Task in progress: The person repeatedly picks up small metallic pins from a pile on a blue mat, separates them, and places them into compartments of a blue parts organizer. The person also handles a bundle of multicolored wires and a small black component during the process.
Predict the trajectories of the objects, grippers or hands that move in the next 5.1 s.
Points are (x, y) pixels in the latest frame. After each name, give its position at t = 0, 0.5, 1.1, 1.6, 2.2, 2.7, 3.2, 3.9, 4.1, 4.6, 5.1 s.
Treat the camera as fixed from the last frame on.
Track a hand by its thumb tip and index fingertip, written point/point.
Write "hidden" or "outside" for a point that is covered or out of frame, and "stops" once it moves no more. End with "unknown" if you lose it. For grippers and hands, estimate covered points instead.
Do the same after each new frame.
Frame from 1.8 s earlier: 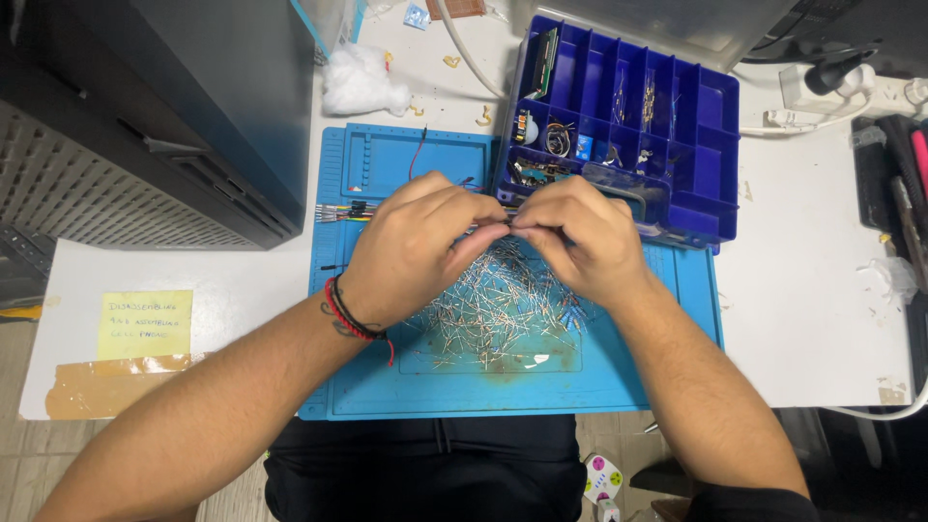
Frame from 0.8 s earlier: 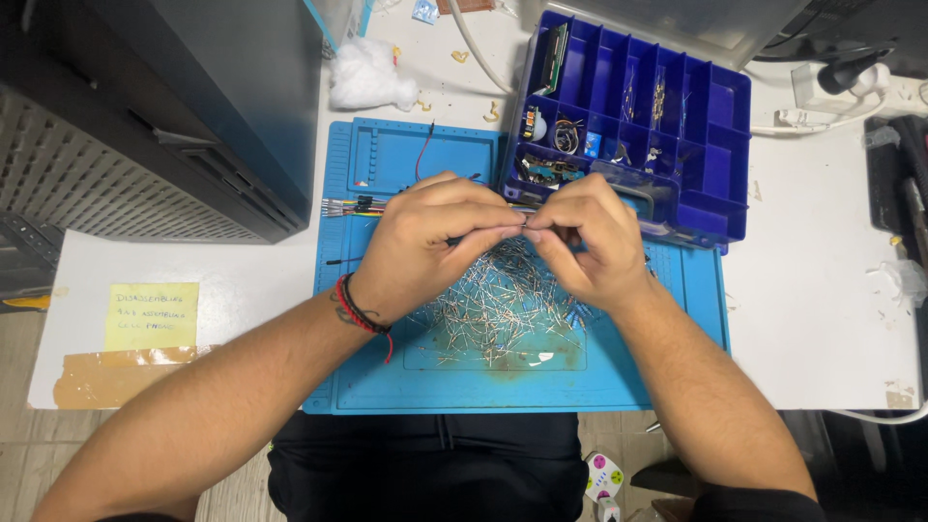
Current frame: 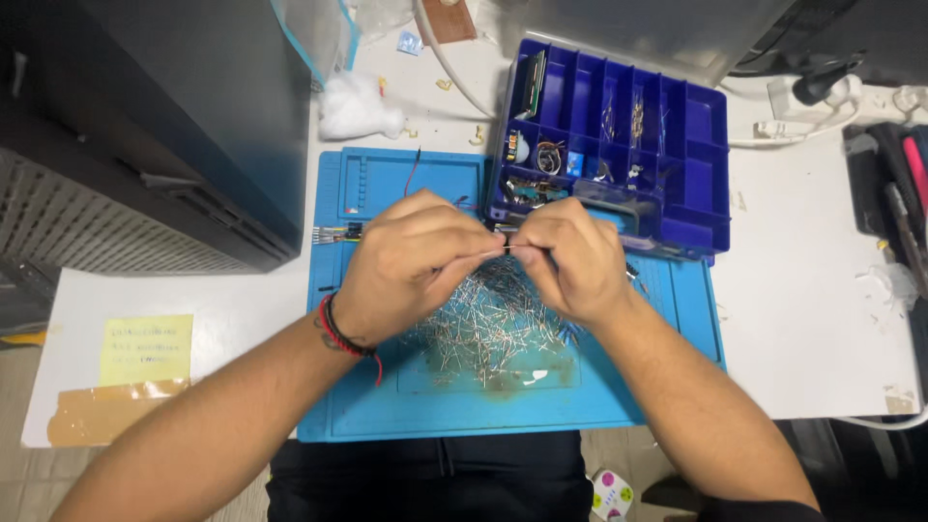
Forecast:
thin metal pin: (508, 248) (505, 242) (563, 167) hidden hidden hidden hidden hidden hidden hidden hidden
left hand: (498, 248)/(503, 248) (489, 240)/(499, 244) (475, 216)/(484, 214) (486, 230)/(486, 230) (472, 297)/(467, 280) (478, 281)/(465, 282) (494, 255)/(496, 248) (490, 251)/(491, 249) stops
right hand: (516, 246)/(514, 240) (513, 239)/(511, 233) (574, 172)/(564, 173) (652, 111)/(666, 93) (576, 180)/(567, 167) (507, 256)/(503, 237) (510, 252)/(505, 251) (507, 238)/(503, 247) (513, 234)/(509, 232) (505, 243)/(500, 248) (505, 246)/(501, 250)

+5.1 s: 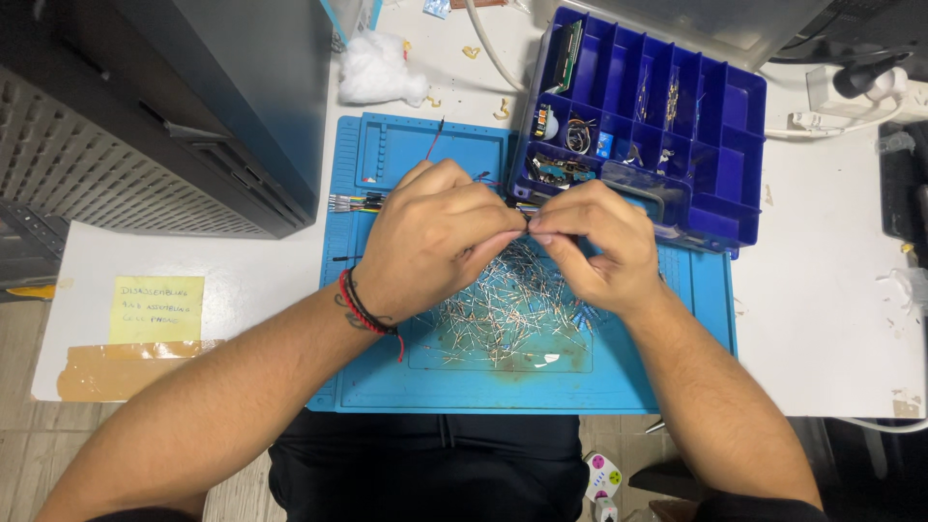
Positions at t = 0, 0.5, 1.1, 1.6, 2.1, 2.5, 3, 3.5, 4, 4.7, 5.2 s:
thin metal pin: (526, 228) (530, 227) (527, 218) (527, 215) (680, 96) hidden hidden hidden hidden hidden hidden
thin metal pin: hidden hidden hidden hidden hidden hidden hidden hidden (516, 232) (525, 222) (539, 218)
left hand: (514, 229)/(522, 227) (518, 233)/(530, 228) (524, 232)/(532, 220) (521, 228)/(534, 210) (516, 210)/(527, 189) (489, 210)/(513, 200) (495, 262)/(486, 262) (485, 266)/(485, 253) (502, 222)/(502, 226) (518, 215)/(523, 211) (537, 243)/(538, 221)
right hand: (533, 225)/(528, 230) (537, 224)/(533, 222) (515, 245)/(535, 181) (512, 243)/(536, 181) (646, 128)/(715, 59) (658, 115)/(719, 34) (623, 150)/(644, 173) (550, 205)/(574, 213) (520, 256)/(532, 230) (526, 224)/(530, 223) (539, 210)/(546, 220)

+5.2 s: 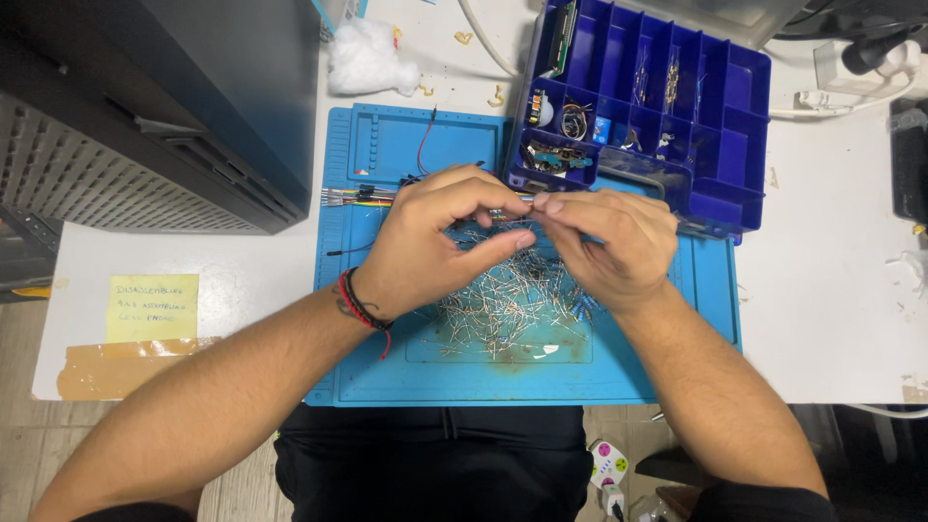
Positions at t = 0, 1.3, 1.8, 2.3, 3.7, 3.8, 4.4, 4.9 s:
thin metal pin: (531, 207) (523, 217) (526, 219) (523, 212) (522, 214) (523, 214) (524, 215) (745, 85)
left hand: (530, 233)/(529, 210) (511, 212)/(518, 215) (515, 214)/(529, 210) (509, 206)/(520, 207) (509, 209)/(516, 208) (510, 210)/(517, 209) (511, 218)/(521, 208) (516, 213)/(516, 191)
right hand: (531, 200)/(538, 209) (527, 214)/(526, 212) (535, 211)/(536, 208) (533, 206)/(529, 203) (530, 208)/(528, 207) (528, 207)/(530, 205) (533, 206)/(532, 204) (763, 93)/(757, 88)

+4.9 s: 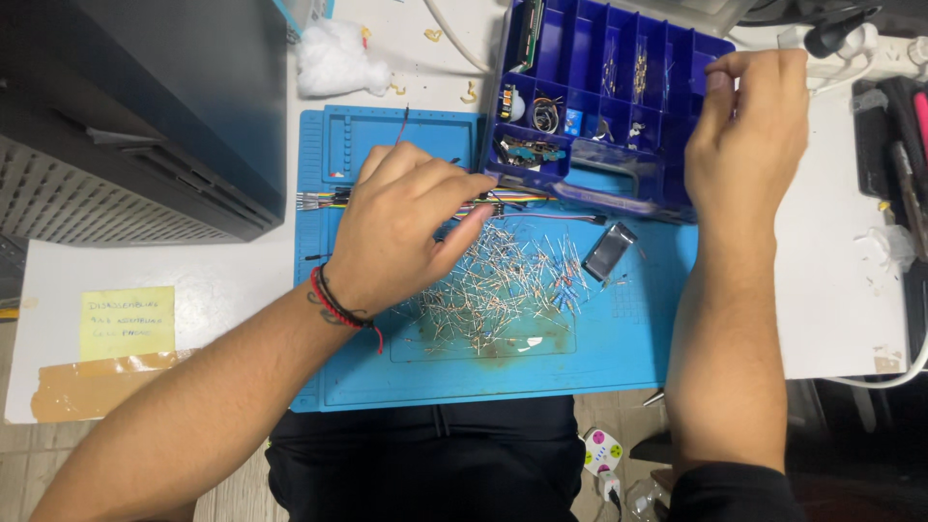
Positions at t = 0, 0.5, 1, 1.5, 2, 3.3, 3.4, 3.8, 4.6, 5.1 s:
left hand: (491, 208)/(490, 186) (490, 214)/(491, 198) (472, 271)/(499, 237) (465, 259)/(469, 251) (456, 263)/(471, 257) (481, 282)/(472, 274) (481, 281)/(471, 277) (491, 267)/(478, 279) (476, 251)/(487, 256) (459, 262)/(466, 257)
right hand: (728, 80)/(721, 75) (713, 88)/(768, 9) (691, 103)/(734, 125) (530, 221)/(525, 232) (518, 286)/(509, 275) (533, 262)/(528, 260) (527, 262)/(529, 259) (537, 268)/(537, 268) (543, 243)/(547, 235) (499, 279)/(499, 278)

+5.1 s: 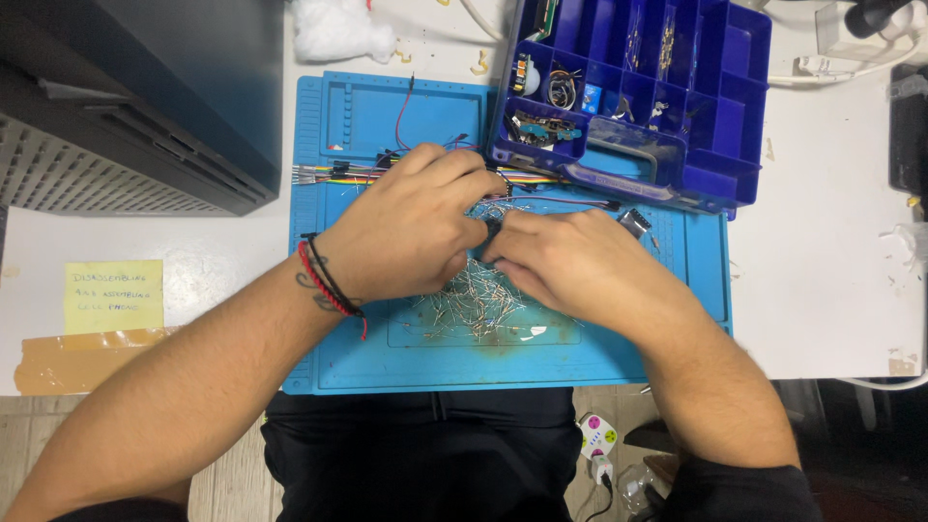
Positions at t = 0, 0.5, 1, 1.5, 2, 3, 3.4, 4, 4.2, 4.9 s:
small black rectangular component: (634, 223) (634, 223) (634, 223) (634, 223) (634, 223) (618, 244) (617, 249) (721, 170) (710, 179) (710, 179)
left hand: (462, 244)/(470, 239) (459, 236)/(469, 220) (463, 227)/(467, 224) (476, 226)/(479, 222) (484, 239)/(518, 221) (518, 323)/(505, 279) (512, 321)/(520, 269) (516, 313)/(528, 259) (516, 308)/(528, 259) (513, 299)/(528, 261)
right hand: (504, 265)/(504, 263) (493, 279)/(496, 264) (634, 139)/(636, 125) (646, 91)/(641, 88) (678, 75)/(665, 70) (644, 264)/(606, 218) (639, 263)/(623, 226) (732, 195)/(737, 180) (731, 194)/(733, 179) (656, 226)/(661, 223)

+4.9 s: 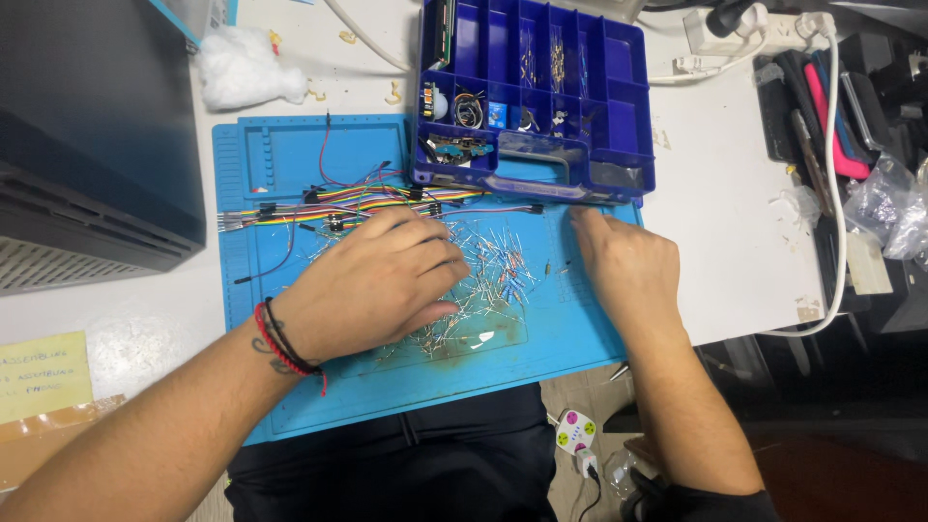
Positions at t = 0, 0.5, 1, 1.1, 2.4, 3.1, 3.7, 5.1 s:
left hand: (454, 312)/(462, 274) (458, 311)/(459, 272) (456, 265)/(448, 207) (434, 237)/(438, 208) (425, 223)/(437, 221) (432, 228)/(430, 213) (428, 231)/(416, 228) (423, 260)/(410, 213)
right hand: (580, 224)/(584, 221) (603, 230)/(589, 234) (483, 240)/(486, 238) (453, 227)/(461, 222) (435, 230)/(437, 229) (637, 115)/(647, 105) (533, 232)/(507, 197) (467, 237)/(459, 210)

